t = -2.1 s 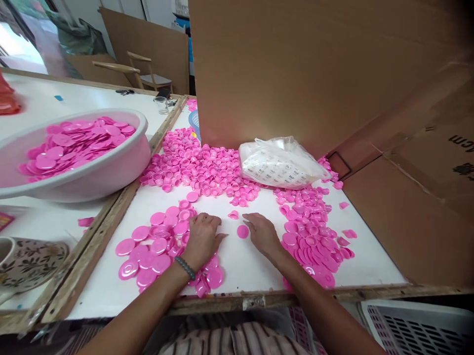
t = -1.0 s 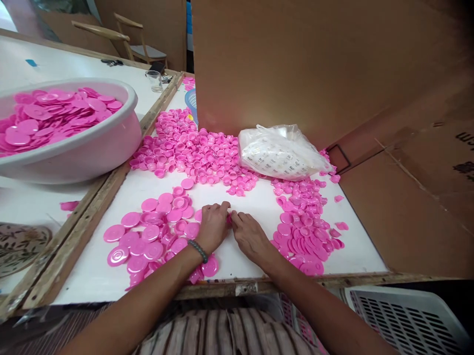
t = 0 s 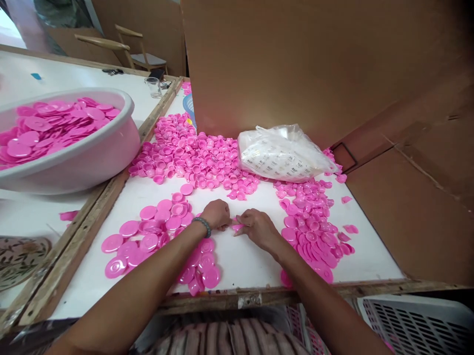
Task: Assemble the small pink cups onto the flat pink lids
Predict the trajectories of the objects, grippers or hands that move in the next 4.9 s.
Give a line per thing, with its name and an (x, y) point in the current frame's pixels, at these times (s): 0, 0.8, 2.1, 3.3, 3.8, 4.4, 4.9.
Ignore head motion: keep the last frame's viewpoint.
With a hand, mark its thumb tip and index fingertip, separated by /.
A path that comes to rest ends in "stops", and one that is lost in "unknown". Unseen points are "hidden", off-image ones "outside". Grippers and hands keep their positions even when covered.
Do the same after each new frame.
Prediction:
flat pink lid: (236, 227) (233, 231) (238, 216) (236, 228) (236, 225) (232, 227) (232, 231)
left hand: (231, 225)/(229, 221) (231, 230)/(230, 222) (236, 224)/(236, 211) (234, 222)/(232, 218) (235, 226)/(232, 222) (231, 230)/(230, 222) (228, 227)/(227, 223)
right hand: (237, 223)/(236, 226) (238, 229)/(237, 231) (242, 200)/(241, 205) (237, 232)/(234, 222) (239, 232)/(236, 215) (235, 232)/(231, 229) (233, 233)/(232, 234)

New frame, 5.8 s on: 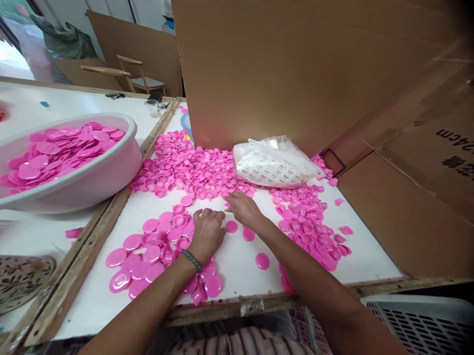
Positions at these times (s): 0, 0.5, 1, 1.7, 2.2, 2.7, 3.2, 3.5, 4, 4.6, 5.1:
flat pink lid: (231, 227) (232, 228) (229, 228) (228, 229) (232, 228) (231, 228) (231, 233) (230, 231) (249, 236) stops
small pink cup: hidden (250, 219) (231, 225) (229, 225) (232, 225) (231, 226) (231, 231) (230, 229) (250, 227) (249, 222) hidden
left hand: (227, 228)/(225, 221) (232, 231)/(232, 219) (230, 231)/(230, 215) (226, 227)/(226, 212) (229, 226)/(229, 221) (231, 229)/(225, 226) (227, 231)/(227, 224) (228, 234)/(224, 228) (231, 229)/(227, 223) (248, 239)/(245, 229) (244, 243)/(243, 236)
right hand: (229, 207)/(230, 208) (249, 219)/(247, 219) (237, 225)/(232, 229) (235, 232)/(224, 229) (237, 219)/(230, 222) (230, 230)/(236, 233) (233, 235)/(231, 236) (232, 235)/(235, 236) (259, 232)/(253, 228) (249, 223)/(250, 222) (250, 201)/(248, 199)

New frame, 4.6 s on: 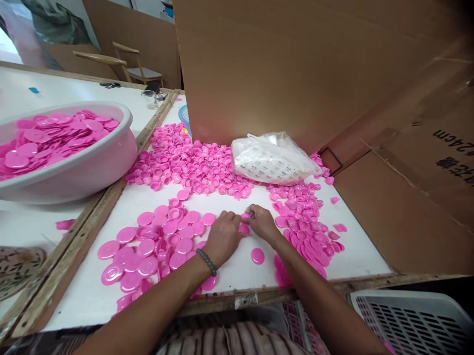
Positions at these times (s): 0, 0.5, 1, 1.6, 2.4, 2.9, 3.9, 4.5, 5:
flat pink lid: (244, 230) (244, 230) (246, 216) (246, 216) (234, 216) (235, 215) (230, 220) (222, 223) (219, 220)
flat pink lid: hidden hidden (229, 241) (239, 246) (244, 239) (244, 239) (244, 239) (244, 239) (244, 234)
left hand: (243, 233)/(240, 224) (239, 238)/(239, 230) (228, 241)/(229, 234) (239, 246)/(238, 243) (229, 206)/(229, 208) (235, 214)/(232, 210) (231, 220)/(225, 219) (218, 221)/(211, 215) (243, 237)/(242, 232)
right hand: (245, 218)/(246, 217) (246, 196)/(244, 194) (253, 213)/(252, 219) (252, 218)/(248, 226) (240, 218)/(235, 224) (237, 211)/(234, 213) (230, 224)/(233, 225) (236, 198)/(237, 198) (254, 217)/(252, 223)

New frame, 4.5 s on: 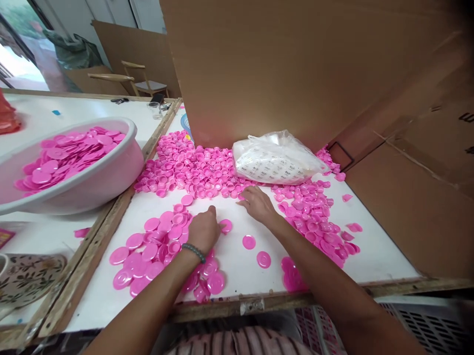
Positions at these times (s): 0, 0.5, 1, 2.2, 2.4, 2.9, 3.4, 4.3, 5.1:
flat pink lid: (249, 242) (249, 237) (244, 234) (247, 232) (247, 230) (245, 234) (243, 237) hidden hidden
small pink cup: hidden (255, 217) (244, 230) (247, 230) (247, 228) (245, 232) (243, 235) hidden hidden
flat pink lid: hidden hidden hidden hidden hidden hidden hidden (242, 234) (242, 224)
left hand: (222, 224)/(214, 218) (247, 239)/(246, 235) (242, 235)/(243, 232) (247, 228)/(242, 225) (249, 228)/(242, 226) (243, 231)/(241, 229) (245, 232)/(235, 230) (246, 235)/(240, 226) (244, 229)/(243, 218)
right hand: (239, 200)/(241, 200) (258, 219)/(256, 225) (251, 236)/(243, 239) (248, 232)/(245, 230) (246, 232)/(247, 229) (247, 236)/(241, 233) (241, 243)/(241, 237) (259, 262)/(257, 244) (255, 200)/(250, 196)

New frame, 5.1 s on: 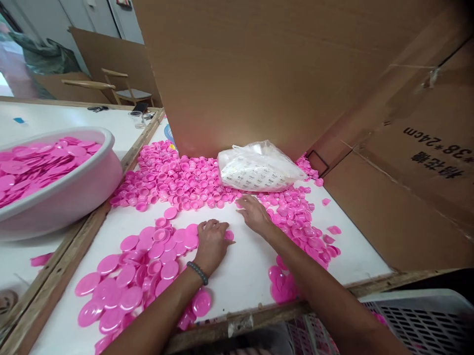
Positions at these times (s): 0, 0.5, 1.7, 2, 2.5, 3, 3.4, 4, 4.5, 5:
flat pink lid: (229, 236) (229, 236) (226, 238) (225, 238) (235, 242) (234, 242) (230, 252) hidden hidden hidden
small pink cup: hidden (239, 227) (226, 234) (224, 234) (235, 240) (234, 239) (230, 250) hidden hidden hidden
left hand: (231, 240)/(230, 230) (228, 240)/(229, 234) (224, 238)/(226, 224) (225, 238)/(225, 222) (233, 238)/(229, 238) (234, 243)/(228, 238) (225, 250)/(224, 242) (239, 252)/(238, 240) (203, 248)/(205, 243) (233, 243)/(228, 237)
right hand: (242, 210)/(236, 206) (240, 229)/(237, 230) (236, 238)/(227, 243) (235, 238)/(228, 244) (236, 242)/(231, 236) (233, 244)/(234, 239) (231, 257)/(231, 255) (270, 236)/(266, 226) (242, 224)/(233, 221) (274, 224)/(268, 219)

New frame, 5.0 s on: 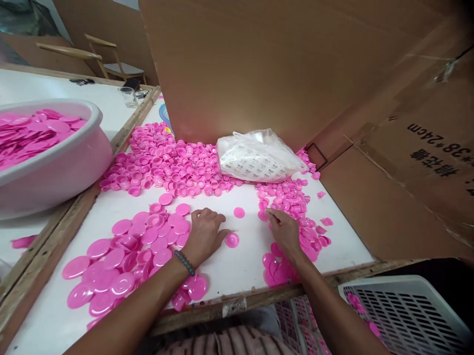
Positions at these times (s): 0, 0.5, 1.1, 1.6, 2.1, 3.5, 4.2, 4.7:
small pink cup: (263, 215) (249, 221) (232, 229) (230, 231) (229, 232) (229, 234) (229, 242) hidden
left hand: (230, 231)/(225, 224) (232, 235)/(231, 222) (228, 236)/(232, 223) (230, 238)/(231, 221) (228, 234)/(230, 220) (228, 237)/(225, 230) (232, 240)/(222, 236) (232, 243)/(233, 232)

